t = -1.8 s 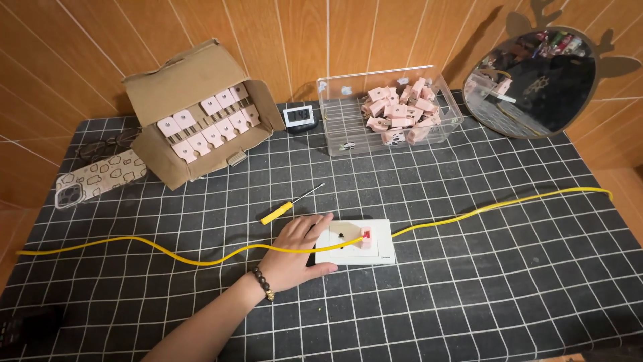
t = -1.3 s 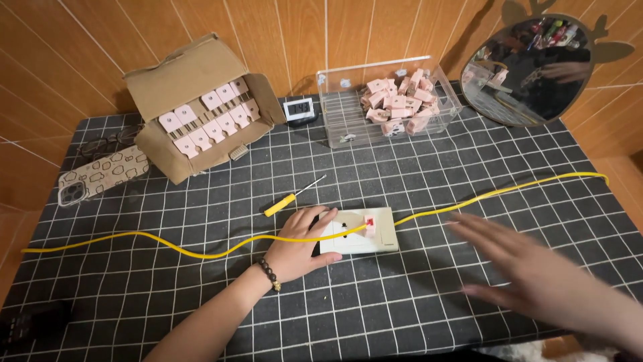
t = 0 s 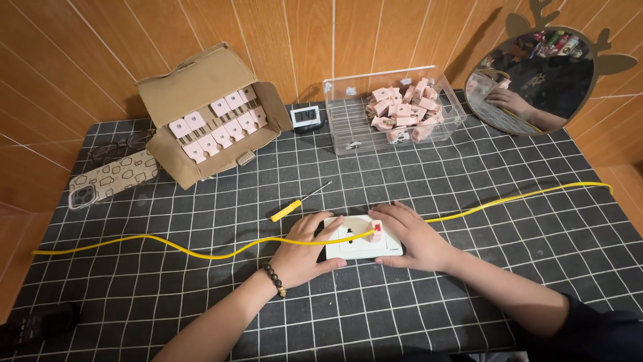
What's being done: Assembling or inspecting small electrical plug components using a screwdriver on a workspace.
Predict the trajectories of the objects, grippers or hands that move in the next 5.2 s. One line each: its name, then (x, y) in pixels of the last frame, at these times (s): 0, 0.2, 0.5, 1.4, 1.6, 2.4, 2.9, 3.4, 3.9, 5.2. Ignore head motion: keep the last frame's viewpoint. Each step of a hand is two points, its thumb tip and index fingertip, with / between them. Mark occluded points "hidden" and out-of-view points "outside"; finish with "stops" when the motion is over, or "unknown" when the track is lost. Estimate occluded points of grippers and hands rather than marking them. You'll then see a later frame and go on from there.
white power strip with yellow cord: (363, 236) (363, 235) (363, 236) (363, 236) (362, 240) (468, 185) stops
yellow-handled screwdriver: (300, 201) (300, 201) (300, 201) (300, 201) (300, 201) (300, 201) (300, 201) (298, 201) (330, 211) (332, 217)
yellow cable: (206, 256) (206, 256) (206, 256) (206, 256) (203, 273) (177, 244) (191, 239) (201, 235) stops
pink plug body: (377, 231) (377, 231) (377, 231) (377, 231) (374, 239) (344, 206) (368, 212) (371, 208) (373, 205) (375, 203)
left hand: (343, 261)/(343, 213) (344, 261)/(341, 211) (343, 260)/(338, 208) (362, 284)/(368, 245) (382, 285)/(390, 248) (348, 236)/(347, 206) (361, 266)/(370, 239) (293, 214)/(300, 196) (323, 219)/(332, 208) (327, 223)/(332, 209)
right hand: (376, 262)/(371, 206) (375, 262)/(371, 208) (375, 260)/(374, 201) (375, 265)/(373, 209) (376, 269)/(373, 214) (414, 211)/(418, 189) (372, 200)/(360, 206) (381, 203)/(363, 192) (382, 200)/(363, 188) (378, 201)/(369, 186)

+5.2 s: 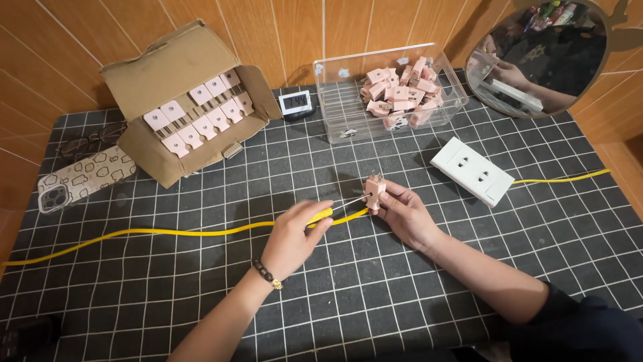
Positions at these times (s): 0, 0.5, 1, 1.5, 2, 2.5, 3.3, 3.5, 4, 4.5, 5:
left hand: (325, 218)/(331, 203) (320, 211)/(324, 209) (321, 213)/(327, 203) (320, 213)/(326, 198) (318, 209)/(326, 199) (318, 205)/(324, 202) (319, 207)/(324, 200) (319, 210)/(328, 200) (322, 208)/(325, 201) (321, 211)/(326, 194) (322, 216)/(327, 204)

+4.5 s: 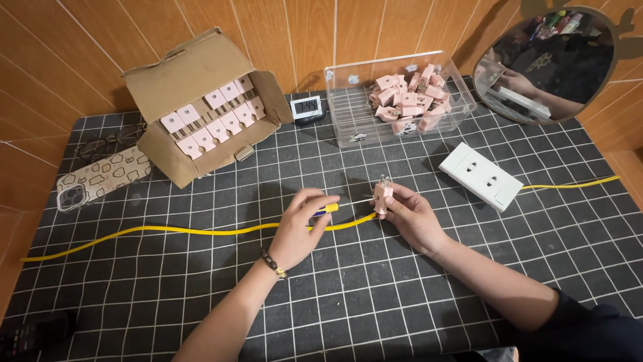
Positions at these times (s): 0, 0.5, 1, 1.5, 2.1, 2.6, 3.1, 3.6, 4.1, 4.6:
yellow-handled screwdriver: (337, 206) (336, 209) (336, 224) (341, 241) (340, 239) (340, 238) (342, 241) (337, 218) (338, 213) (339, 211)
pink plug body: (383, 198) (382, 196) (388, 199) (388, 201) (391, 205) (392, 210) (393, 216) stops
pink plug cover half: hidden hidden (379, 199) (374, 200) (349, 196) stops
metal plug prong: hidden hidden hidden hidden (385, 184) (386, 183) (386, 188) (389, 189) (386, 197) (384, 199)
left hand: (331, 212)/(336, 195) (332, 217)/(336, 205) (339, 223)/(344, 210) (340, 236)/(345, 226) (342, 235)/(345, 224) (342, 234)/(346, 223) (344, 235)/(347, 226) (338, 225)/(336, 212) (335, 220)/(336, 210) (329, 222)/(342, 212)
right hand: (383, 198)/(378, 182) (386, 193)/(379, 183) (387, 193)/(380, 185) (398, 185)/(378, 186) (385, 200)/(370, 184) (393, 193)/(402, 160) (388, 197)/(383, 191) (393, 191)/(389, 184) (392, 197)/(385, 193) (387, 199)/(382, 199)

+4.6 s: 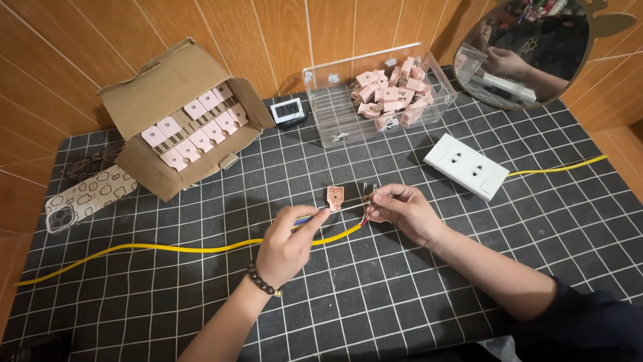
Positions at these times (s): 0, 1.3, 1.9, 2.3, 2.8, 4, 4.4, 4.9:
yellow-handled screwdriver: (325, 212) (338, 241) (344, 250) (345, 236) (324, 213) (325, 217) (324, 217) (335, 238)
metal plug prong: (373, 196) (374, 192) (376, 165) stops
metal plug prong: (365, 192) (363, 189) (369, 188) (377, 187) (377, 194) stops
left hand: (316, 224)/(328, 214) (335, 241)/(331, 229) (333, 244)/(338, 235) (344, 245)/(342, 221) (322, 220)/(324, 208) (315, 215)/(323, 210) (311, 212)/(318, 209) (326, 239)/(327, 230)
right hand: (375, 196)/(370, 197) (378, 189)/(374, 189) (375, 188)/(369, 180) (379, 190)/(371, 187) (378, 193)/(371, 188) stops

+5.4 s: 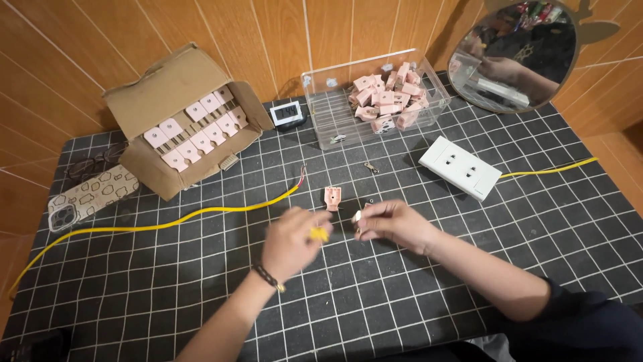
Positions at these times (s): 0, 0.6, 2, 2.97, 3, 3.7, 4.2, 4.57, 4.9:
yellow-handled screwdriver: (325, 236) (325, 268) (331, 275) (328, 227) (325, 219) (337, 215) stops
pink plug body: (376, 213) (375, 212) (362, 239) (375, 206) (378, 203) (383, 195) (383, 196) stops
metal plug prong: (358, 217) (348, 236) (356, 236) (364, 201) (367, 198) (374, 190) (373, 190) stops
left hand: (321, 226)/(326, 214) (339, 236)/(344, 232) (344, 238)/(350, 233) (340, 233)/(333, 210) (339, 232)/(330, 208) (325, 220)/(334, 213) (332, 225)/(335, 213) (333, 222)/(333, 210) (333, 223)/(331, 209)
right hand: (359, 220)/(354, 216) (365, 227)/(362, 213) (351, 246)/(349, 239) (366, 213)/(362, 202) (368, 209)/(365, 197) (374, 199)/(374, 185) (374, 201)/(373, 188) (373, 204)/(371, 190) (370, 204)/(370, 193)

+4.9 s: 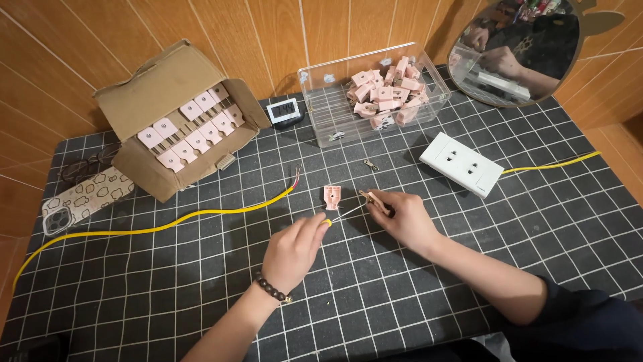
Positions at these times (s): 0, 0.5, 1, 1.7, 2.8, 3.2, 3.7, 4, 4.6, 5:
yellow-handled screwdriver: (330, 222) (331, 223) (326, 215) (322, 268) (324, 276) (328, 277) (318, 214) (323, 213) (330, 222) (331, 224)
pink plug body: (378, 202) (379, 202) (390, 172) (373, 215) (357, 240) (360, 245) (374, 203) stops
metal plug prong: (371, 165) (371, 165) (371, 165) (342, 221) (344, 240) (348, 242) (368, 195) (369, 187) stops
metal plug prong: (367, 196) (367, 195) (380, 166) (364, 200) (345, 233) (349, 237) (377, 192) stops
left hand: (329, 228)/(326, 214) (331, 230)/(331, 219) (320, 220)/(326, 211) (329, 232)/(338, 216) (338, 243)/(342, 234) (339, 246)/(344, 235) (318, 224)/(314, 204) (321, 225)/(320, 210) (326, 232)/(327, 220) (328, 231)/(328, 220)
right hand: (367, 206)/(367, 196) (367, 204)/(369, 199) (388, 161)/(378, 166) (372, 202)/(361, 216) (351, 237)/(350, 250) (350, 248)/(350, 253) (368, 199)/(360, 200) (369, 195)/(362, 189) (369, 199)/(365, 187) (368, 201)/(366, 188)

